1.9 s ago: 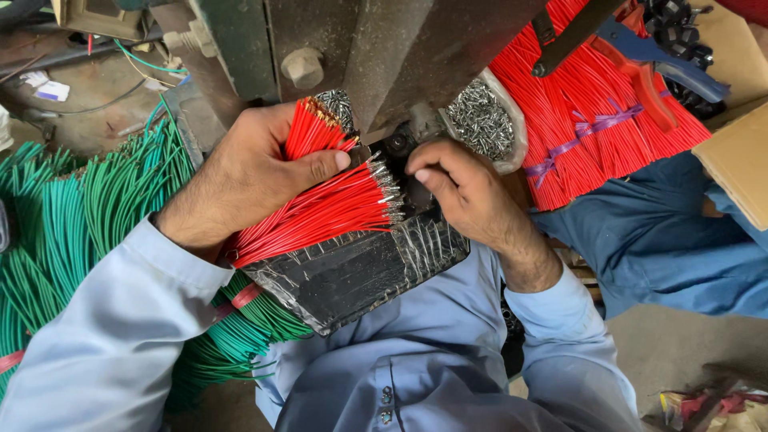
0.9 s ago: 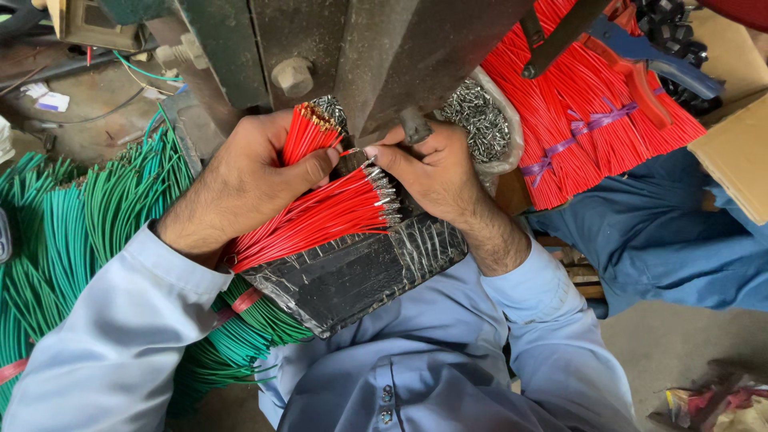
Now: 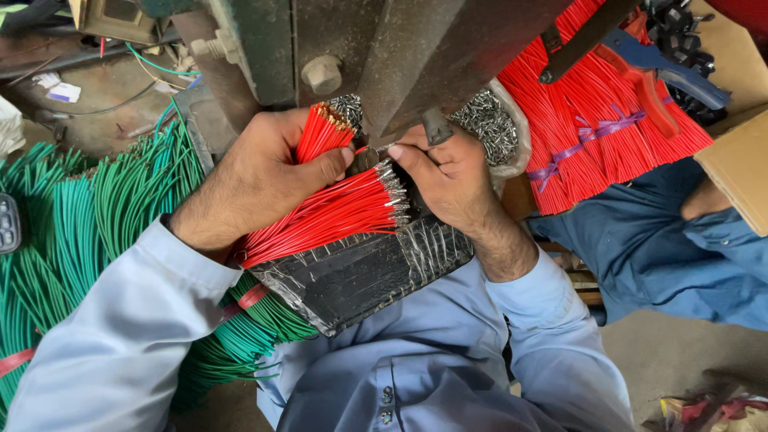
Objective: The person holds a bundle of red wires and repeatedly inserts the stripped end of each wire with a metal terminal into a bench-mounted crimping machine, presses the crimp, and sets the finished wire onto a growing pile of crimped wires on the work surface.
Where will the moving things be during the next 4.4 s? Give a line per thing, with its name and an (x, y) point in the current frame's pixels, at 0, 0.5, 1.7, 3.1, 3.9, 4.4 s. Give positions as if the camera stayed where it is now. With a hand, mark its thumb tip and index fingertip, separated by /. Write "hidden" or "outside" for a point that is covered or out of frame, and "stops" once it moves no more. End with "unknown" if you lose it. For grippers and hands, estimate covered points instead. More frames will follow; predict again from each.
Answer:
bundle of red wires with stripped ends: (320, 137) (322, 136) (351, 181) (323, 141) stops
left hand: (348, 156)/(345, 158) (346, 157)/(346, 157) (372, 201)/(362, 174) (352, 166)/(349, 163) (346, 157)/(345, 155) (351, 160)/(348, 158)
right hand: (397, 150)/(393, 146) (390, 151)/(403, 162) (498, 123)/(489, 116) (433, 186)/(430, 179) (388, 150)/(389, 149) (391, 159)/(389, 155)

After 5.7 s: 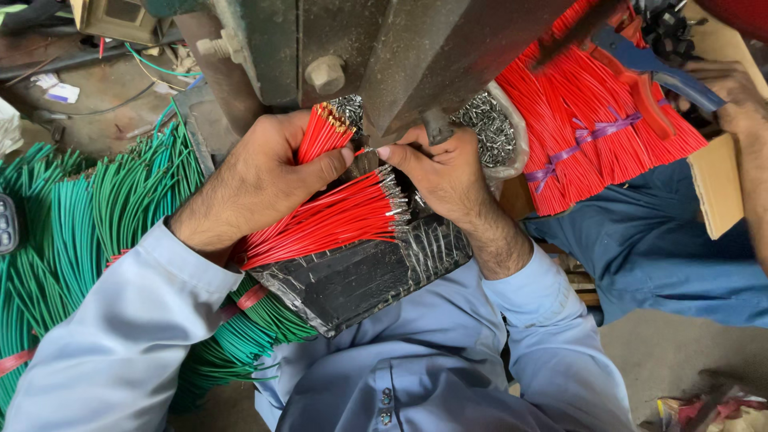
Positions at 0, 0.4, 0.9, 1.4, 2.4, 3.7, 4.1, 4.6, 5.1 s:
bundle of red wires with stripped ends: (322, 137) (325, 141) (326, 140) (320, 137) (329, 149) (320, 138) (323, 140) (334, 155) (351, 179)
left hand: (347, 156)/(343, 155) (356, 168)/(347, 165) (358, 167)/(353, 161) (346, 158)/(343, 158) (354, 178)/(347, 165) (343, 158)/(345, 149) (343, 160)/(342, 154) (354, 182)/(350, 171) (371, 203)/(362, 176)
right hand: (385, 151)/(393, 158) (396, 165)/(391, 156) (427, 175)/(424, 162) (397, 148)/(394, 146) (421, 179)/(415, 171) (389, 150)/(389, 151) (387, 151)/(394, 158) (416, 174)/(411, 165) (442, 190)/(442, 181)

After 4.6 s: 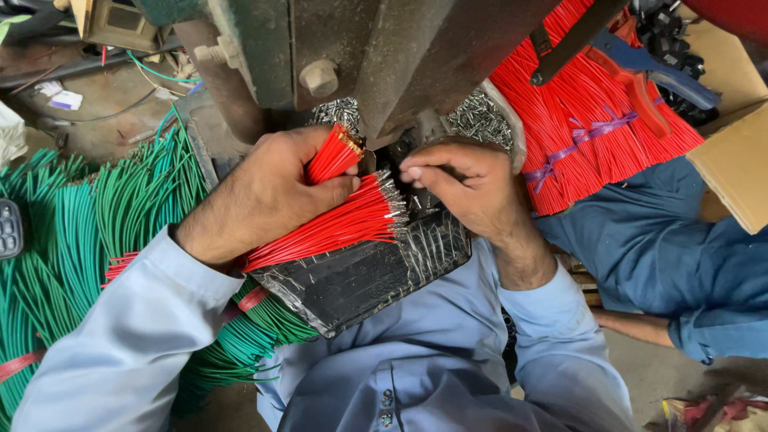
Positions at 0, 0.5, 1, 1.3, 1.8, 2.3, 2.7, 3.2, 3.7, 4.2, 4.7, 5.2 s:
bundle of red wires with stripped ends: (332, 156) (349, 180) (333, 159) (330, 151) (319, 140) (316, 139) (323, 139) stops
left hand: (353, 182)/(348, 171) (369, 203)/(361, 177) (357, 186)/(348, 173) (357, 178)/(355, 175) (351, 166)/(342, 162) (343, 157)/(342, 158) (353, 159)/(345, 162) (354, 161)/(349, 162) (355, 168)/(350, 166) (348, 163)/(345, 166) (348, 157)/(345, 161) (350, 157)/(347, 161)
right hand: (414, 174)/(409, 165) (441, 190)/(441, 181) (391, 213)/(400, 206) (402, 209)/(409, 201) (422, 185)/(431, 176) (385, 150)/(384, 151) (382, 153)/(387, 158) (384, 163)/(382, 158) (419, 202)/(418, 189) (415, 162)/(410, 157) (383, 152)/(381, 149) (383, 155)/(386, 158)

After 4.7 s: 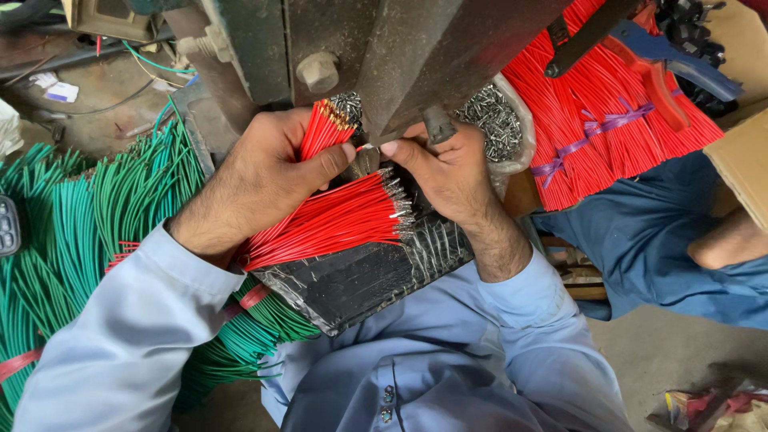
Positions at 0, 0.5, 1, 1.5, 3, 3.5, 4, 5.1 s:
right hand: (387, 146)/(386, 142) (387, 149)/(391, 152) (424, 172)/(415, 161) (434, 187)/(439, 180) (470, 193)/(455, 178) (451, 180)/(453, 172) (401, 146)/(398, 139) (443, 207)/(437, 194)

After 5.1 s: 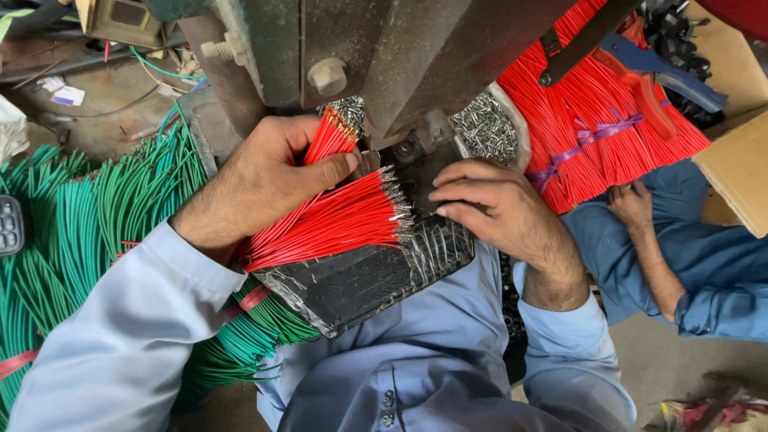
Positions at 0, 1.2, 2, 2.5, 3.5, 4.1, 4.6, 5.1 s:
right hand: (440, 210)/(434, 197) (388, 150)/(389, 151) (414, 178)/(411, 169) (420, 181)/(420, 174) (391, 150)/(391, 149) (386, 152)/(391, 155) (384, 154)/(389, 154) (473, 150)/(469, 129)

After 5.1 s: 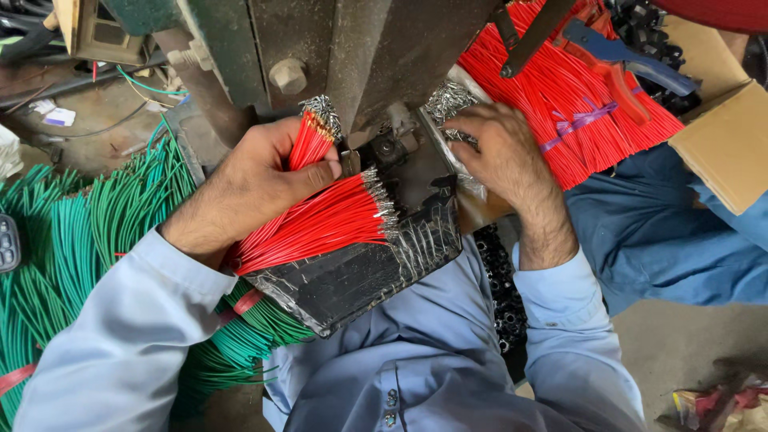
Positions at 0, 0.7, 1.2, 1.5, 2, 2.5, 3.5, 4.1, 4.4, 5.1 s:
left hand: (339, 170)/(335, 166) (341, 158)/(327, 152) (339, 158)/(333, 160) (338, 157)/(335, 159) (329, 154)/(334, 154) (334, 154)/(331, 157) (339, 163)/(337, 158) (336, 160)/(334, 159) (331, 157)/(331, 157) (330, 157)/(333, 157)
right hand: (454, 143)/(449, 123) (456, 148)/(447, 143) (428, 194)/(416, 186) (428, 159)/(420, 154) (378, 147)/(373, 140) (369, 151)/(378, 156) (417, 188)/(413, 174) (417, 148)/(412, 142) (380, 148)/(376, 143) (368, 151)/(372, 151)

